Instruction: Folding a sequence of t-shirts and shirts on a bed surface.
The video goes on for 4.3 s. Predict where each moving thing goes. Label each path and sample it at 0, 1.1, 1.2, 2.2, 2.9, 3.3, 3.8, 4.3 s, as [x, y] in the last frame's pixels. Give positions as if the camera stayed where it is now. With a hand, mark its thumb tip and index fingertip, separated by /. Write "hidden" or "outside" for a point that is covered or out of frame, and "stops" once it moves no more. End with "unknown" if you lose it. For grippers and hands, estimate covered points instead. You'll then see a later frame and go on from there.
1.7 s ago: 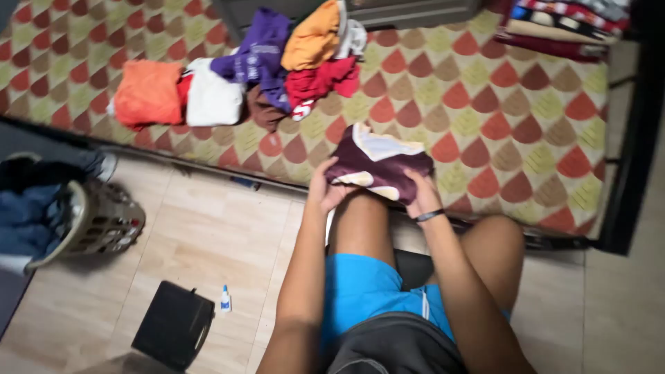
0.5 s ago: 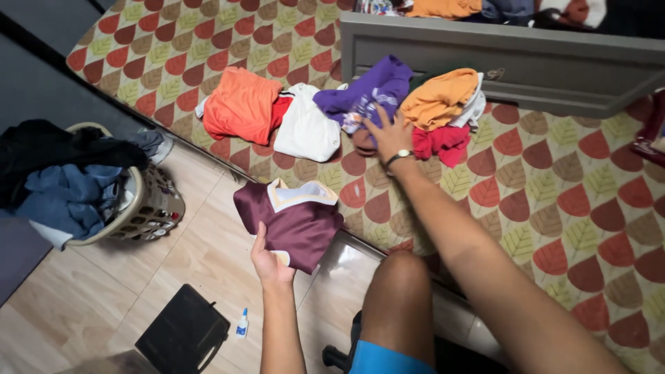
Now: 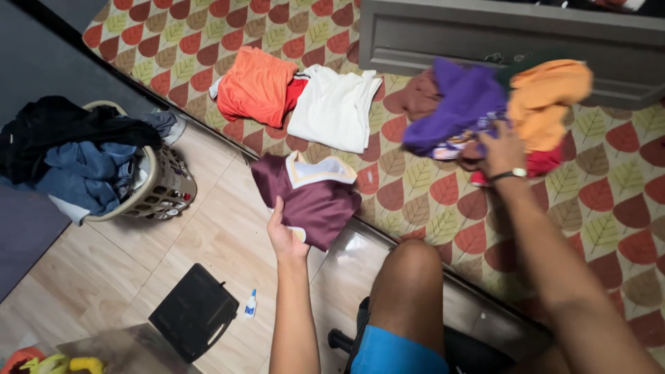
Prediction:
maroon jersey with cream collar: [310, 197] [303, 204] [307, 201] [346, 149] [334, 166] hidden hidden hidden
folded white shirt: [334, 108] [338, 99] [341, 98] [381, 75] [363, 124] [354, 132] stops
light orange t-shirt: [544, 102] [566, 117] stops
red t-shirt: [535, 163] [547, 172] [547, 172] [547, 172] [547, 172] [547, 172] [547, 172] [560, 181]
purple printed t-shirt: [460, 107] [475, 118] stops
green and white shirt: [513, 73] [532, 96] stops
brown garment: [420, 96] [441, 92] stops
left hand: [279, 196]/[296, 185] [273, 201]/[290, 190] [278, 196]/[296, 185] [323, 171]/[316, 168] [322, 127]/[311, 122] [307, 143]/[302, 141] [366, 156]/[352, 129] [372, 158]/[355, 129]
right hand: [481, 164]/[477, 135] [367, 106]/[357, 105] [375, 93]/[359, 91] [412, 81]/[394, 64] [372, 164]/[369, 169] [373, 167]/[375, 157] [368, 169]/[378, 139] [494, 177]/[522, 160]

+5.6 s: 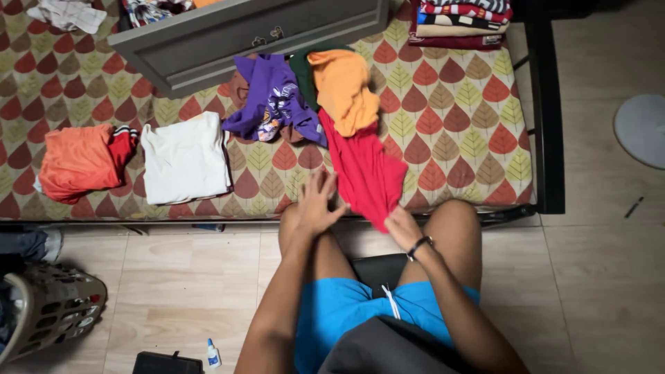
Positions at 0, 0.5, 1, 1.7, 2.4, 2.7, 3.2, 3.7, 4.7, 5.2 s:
light orange t-shirt: [344, 90] [344, 90] [344, 90] [344, 90] [380, 118] [360, 123] [452, 178] [444, 205] [444, 205] [426, 205]
red t-shirt: [366, 172] [361, 182] [357, 192] [356, 179] [213, 67] [241, 73] stops
left hand: [348, 206]/[334, 172] [374, 216]/[363, 195] [356, 219]/[340, 200] [336, 192]/[328, 180] [198, 54]/[172, 37] [369, 173]/[370, 127] [399, 191]/[398, 173] [369, 180]/[363, 152] [294, 128]/[280, 109] [383, 195]/[375, 186]
right hand: [390, 217]/[392, 222] [379, 203]/[382, 186] [355, 215]/[348, 210] [369, 158]/[373, 154] [424, 142]/[429, 131] [380, 178]/[385, 168] [551, 162]/[560, 152] [378, 180]/[383, 155] [315, 131]/[314, 99] [452, 196]/[461, 192]

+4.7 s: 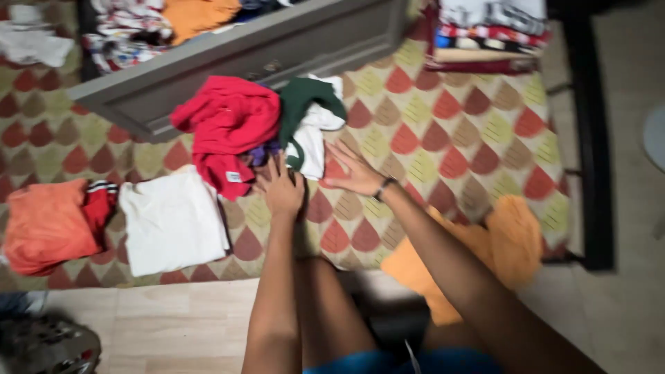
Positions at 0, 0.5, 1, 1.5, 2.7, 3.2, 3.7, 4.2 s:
light orange t-shirt: [480, 255] [457, 257] [434, 246] [472, 256] [460, 266] [388, 157] [388, 157] [384, 161]
left hand: [302, 173]/[284, 150] [410, 252]/[400, 239] [397, 258]/[390, 242] [443, 271]/[438, 266] [325, 249]/[325, 239] [363, 173]/[345, 137] [321, 240]/[299, 215] [290, 233]/[284, 231]
right hand: [329, 183]/[325, 144] [491, 254]/[498, 244] [520, 261]/[510, 258] [576, 264]/[590, 259] [596, 257]/[618, 239] [504, 149]/[535, 121] [424, 268]/[440, 230] [492, 224]/[483, 222]

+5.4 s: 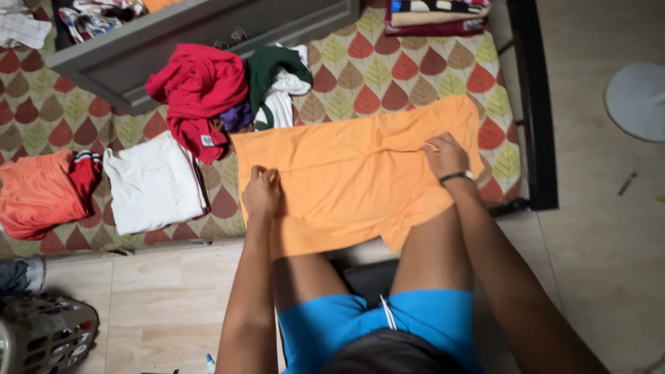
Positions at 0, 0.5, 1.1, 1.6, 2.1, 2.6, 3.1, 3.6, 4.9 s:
light orange t-shirt: [355, 179] [360, 175] [360, 175] [360, 175] [353, 175] [351, 152] [344, 155] [346, 153] [344, 162]
red t-shirt: [197, 91] [197, 91] [163, 72] [160, 73] stops
purple printed t-shirt: [235, 117] [235, 117] [193, 91] stops
green and white shirt: [277, 81] [277, 81] [246, 68] [236, 68] [244, 61] stops
left hand: [277, 177]/[275, 172] [258, 128]/[248, 107] [219, 110]/[209, 80] [213, 107]/[206, 82] [274, 166]/[269, 152] [239, 91]/[236, 90] [260, 142]/[229, 125] [301, 233]/[284, 217] [228, 248]/[225, 240]
right hand: [424, 148]/[426, 143] [360, 83]/[359, 68] [233, 109]/[230, 96] [237, 108]/[232, 102] [435, 104]/[448, 84] [437, 32]/[438, 32] [437, 134]/[450, 111] [424, 196]/[425, 193] [506, 221]/[511, 214]

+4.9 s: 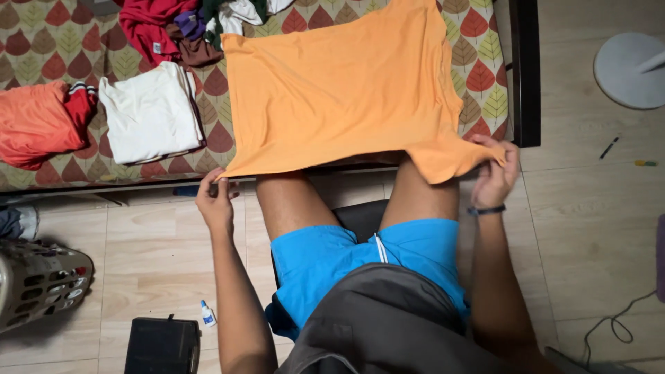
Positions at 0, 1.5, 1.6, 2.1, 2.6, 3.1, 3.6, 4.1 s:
light orange t-shirt: [341, 93] [343, 85] [345, 83] [349, 86] [341, 79] stops
left hand: [225, 178]/[223, 170] [250, 154]/[239, 160] [242, 150]/[237, 157] [235, 153]/[234, 159] [280, 123]/[274, 109] [275, 111]/[270, 110] [260, 124]/[237, 113] [246, 146]/[239, 152]
right hand: [492, 150]/[497, 144] [444, 131]/[450, 131] [450, 125]/[452, 124] [465, 126]/[471, 125] [422, 98]/[420, 85] [408, 63]/[408, 56] [440, 91]/[468, 78] [453, 112]/[458, 111]

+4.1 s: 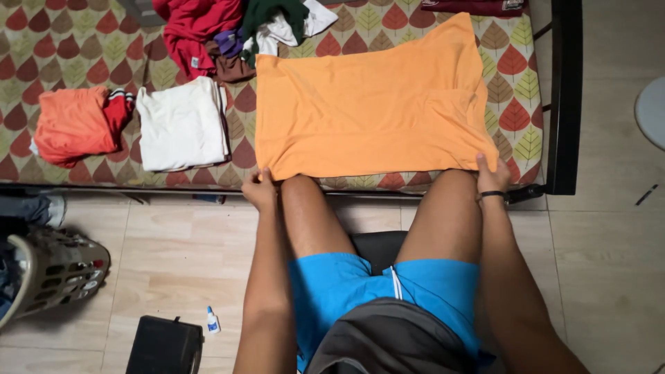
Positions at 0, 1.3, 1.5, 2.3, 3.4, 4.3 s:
left hand: [267, 167]/[260, 172] [313, 137]/[312, 140] [316, 135]/[312, 137] [406, 156]/[393, 147] [409, 146]/[400, 151] [406, 149]/[398, 156]
right hand: [480, 153]/[484, 151] [446, 91]/[454, 85] [443, 100]/[453, 91] [451, 141]/[454, 138] [470, 129]/[470, 123] [474, 123]/[471, 126]

